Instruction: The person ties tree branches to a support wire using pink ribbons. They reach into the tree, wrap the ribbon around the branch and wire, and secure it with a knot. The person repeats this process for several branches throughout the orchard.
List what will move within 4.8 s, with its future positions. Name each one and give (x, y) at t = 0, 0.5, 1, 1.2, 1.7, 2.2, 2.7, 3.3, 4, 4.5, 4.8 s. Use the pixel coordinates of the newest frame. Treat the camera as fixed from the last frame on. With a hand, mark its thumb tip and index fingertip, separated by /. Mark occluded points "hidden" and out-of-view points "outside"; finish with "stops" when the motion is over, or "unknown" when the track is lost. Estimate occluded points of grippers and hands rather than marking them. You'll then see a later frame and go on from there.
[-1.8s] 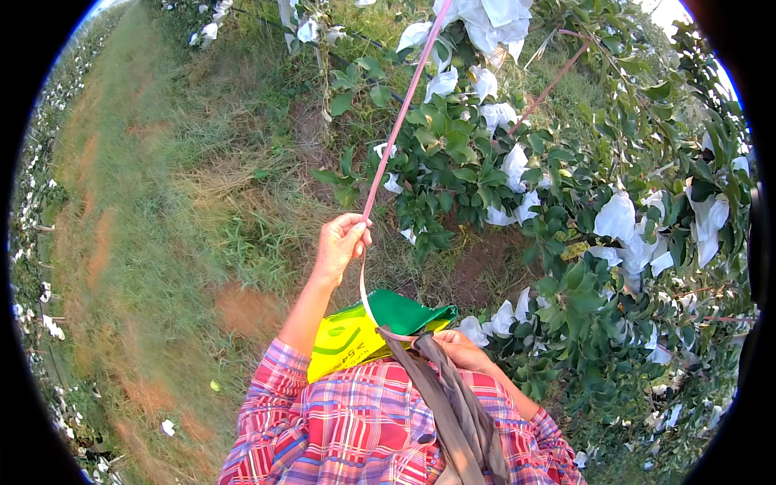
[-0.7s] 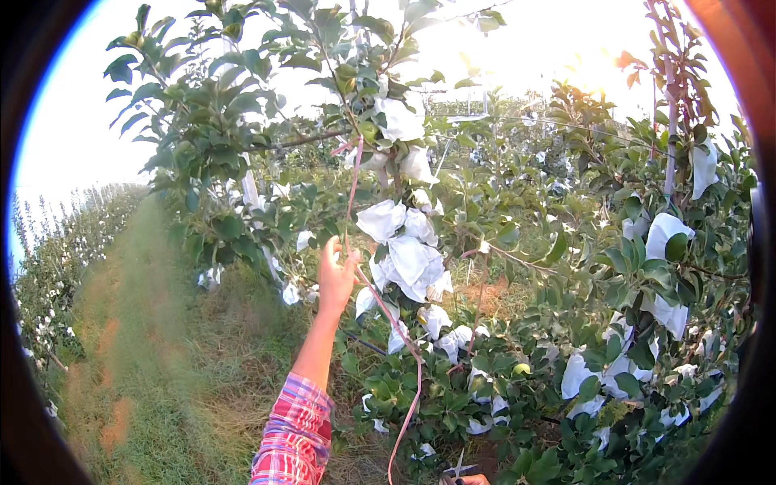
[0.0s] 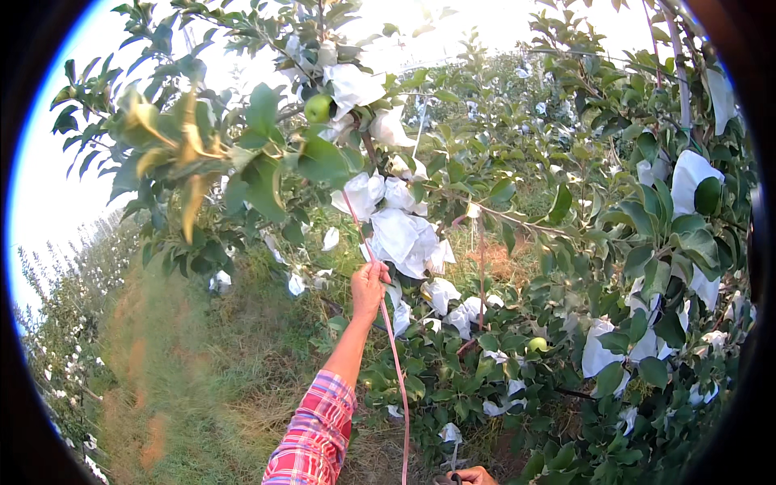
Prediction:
pink ribbon: (367, 249) (363, 245) (359, 258) (347, 276) (366, 260) (314, 277) (300, 282) (294, 292) (359, 234) (327, 259) (319, 287)
black-handled scissors: (455, 470) (459, 452) (458, 385) (445, 364) (437, 377) (450, 383) (440, 377) (459, 383) hidden hidden hidden
leafy apple branch: (318, 152) (302, 146) (306, 126) (328, 132) (306, 130) (306, 112) (306, 112) (305, 117) (304, 122) hidden hidden
left hand: (375, 265)/(385, 273) (411, 300)/(417, 308) (427, 322)/(432, 336) (440, 348)/(448, 365) (435, 373)/(448, 375) (399, 335)/(421, 343) (372, 327)/(394, 338) (368, 335)/(384, 340) (424, 336)/(428, 345) (387, 328)/(394, 331) (387, 343)/(393, 347)
right hand: (450, 482)/(445, 482) (454, 465)/(451, 468) (450, 404)/(448, 411) (444, 383)/(437, 391) (433, 384)/(447, 377) (443, 395)/(442, 381) (456, 379)/(432, 385) (456, 397)/(454, 387) (419, 335)/(416, 325) (417, 367)/(415, 358) (415, 382)/(409, 376)

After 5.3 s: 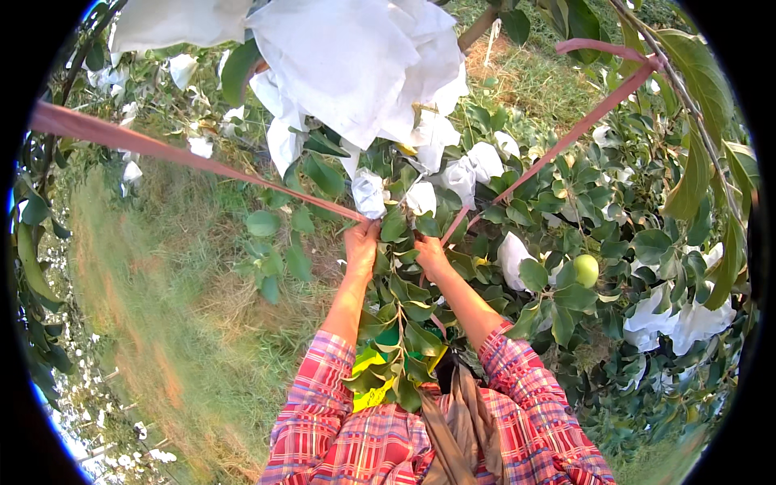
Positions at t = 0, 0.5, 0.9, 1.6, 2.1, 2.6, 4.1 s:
pink ribbon: (224, 170) (208, 173) (200, 174) (215, 171) (226, 114) (226, 97) (223, 128)
left hand: (379, 222)/(384, 220) (377, 225)/(381, 232) (377, 224)/(382, 230) (378, 225)/(385, 231) (378, 220)/(390, 229) (371, 215)/(372, 214) (385, 236)/(381, 210)
right hand: (412, 243)/(404, 232) (403, 244)/(398, 235) (396, 246)/(398, 236) (401, 248)/(399, 240) (401, 233)/(400, 232) (402, 229)/(402, 232) (411, 225)/(405, 228)

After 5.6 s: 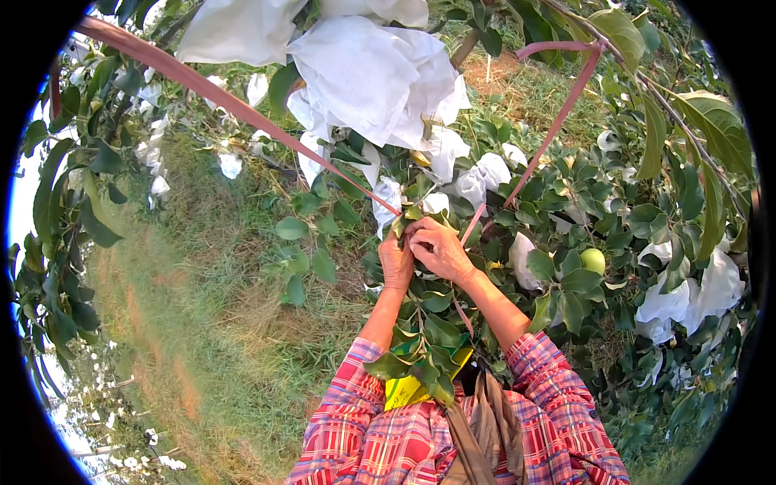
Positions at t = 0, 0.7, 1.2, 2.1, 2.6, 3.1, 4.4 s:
pink ribbon: (267, 126) (262, 123) (276, 122) (305, 102) (327, 98) (342, 94) (326, 96)
left hand: (409, 232)/(407, 217) (388, 242)/(386, 218) (390, 240)/(392, 217) (393, 238)/(378, 217) (399, 231)/(393, 220) (411, 234)/(411, 225) (410, 225)/(407, 223)
right hand: (417, 247)/(416, 244) (433, 239)/(430, 235) (418, 223)/(417, 223) (418, 227)/(410, 224) (419, 235)/(417, 231) (415, 240)/(414, 237) (413, 218)/(411, 214)

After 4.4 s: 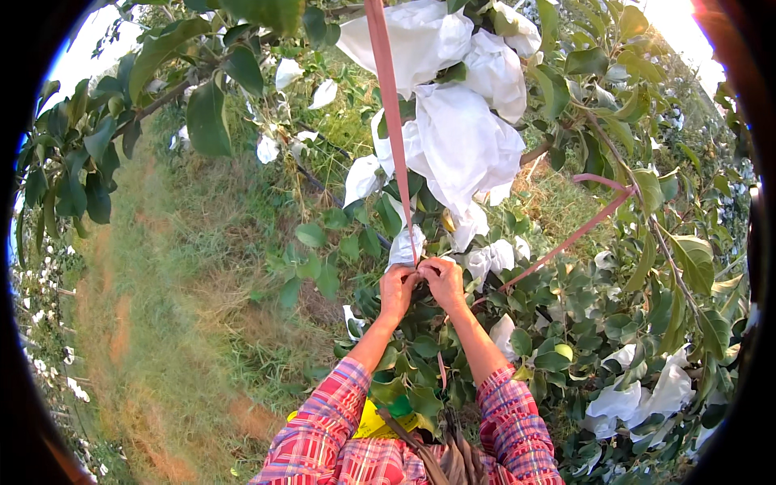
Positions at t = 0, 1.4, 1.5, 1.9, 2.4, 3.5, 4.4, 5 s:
pink ribbon: (395, 133) (371, 146) (371, 147) (375, 154) (350, 150) (331, 148) (328, 144) (304, 159)
left hand: (417, 276)/(416, 273) (410, 271)/(407, 258) (410, 272)/(407, 258) (410, 272)/(410, 266) (408, 270)/(408, 269) (410, 271)/(413, 269) (418, 268)/(416, 265) (407, 268)/(407, 265)
right hand: (424, 270)/(423, 267) (414, 263)/(419, 270) (414, 265)/(418, 271) (415, 266)/(420, 270) (420, 280)/(424, 271) (418, 276)/(420, 274) (431, 277)/(434, 279) (412, 291)/(414, 289)

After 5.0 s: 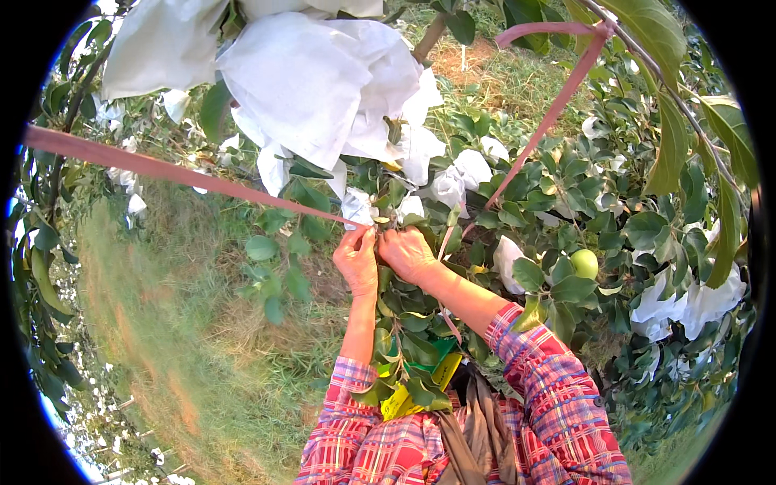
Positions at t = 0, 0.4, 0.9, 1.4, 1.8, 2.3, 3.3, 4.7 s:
pink ribbon: (212, 184) (227, 194) (236, 206) (216, 197) (209, 194) (215, 193) (200, 176) (198, 160)
right hand: (391, 250)/(391, 246) (389, 247)/(385, 255) (382, 243)/(384, 243) (393, 240)/(387, 241) (394, 232)/(389, 235) (388, 238)/(384, 242) stops

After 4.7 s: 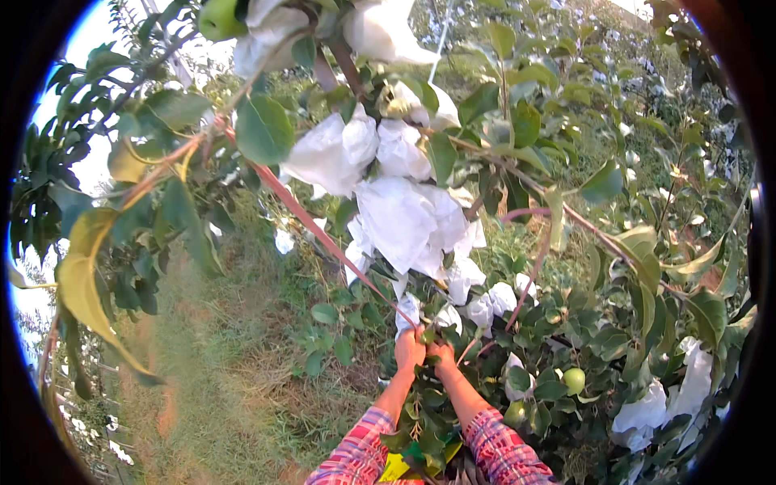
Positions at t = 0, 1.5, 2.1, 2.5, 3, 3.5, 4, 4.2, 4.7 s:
pink ribbon: (321, 236) (344, 283) stops
pink ribbon: hidden (391, 456) outside outside outside outside outside outside outside
leafy apple branch: (222, 124) hidden (138, 147) (138, 147) (138, 147) (138, 147) (138, 147) hidden hidden
left hand: (422, 330)/(418, 335) (403, 466)/(414, 462) outside outside outside outside outside outside outside
right hand: (424, 337)/(420, 338) (398, 478)/(389, 483) outside unknown

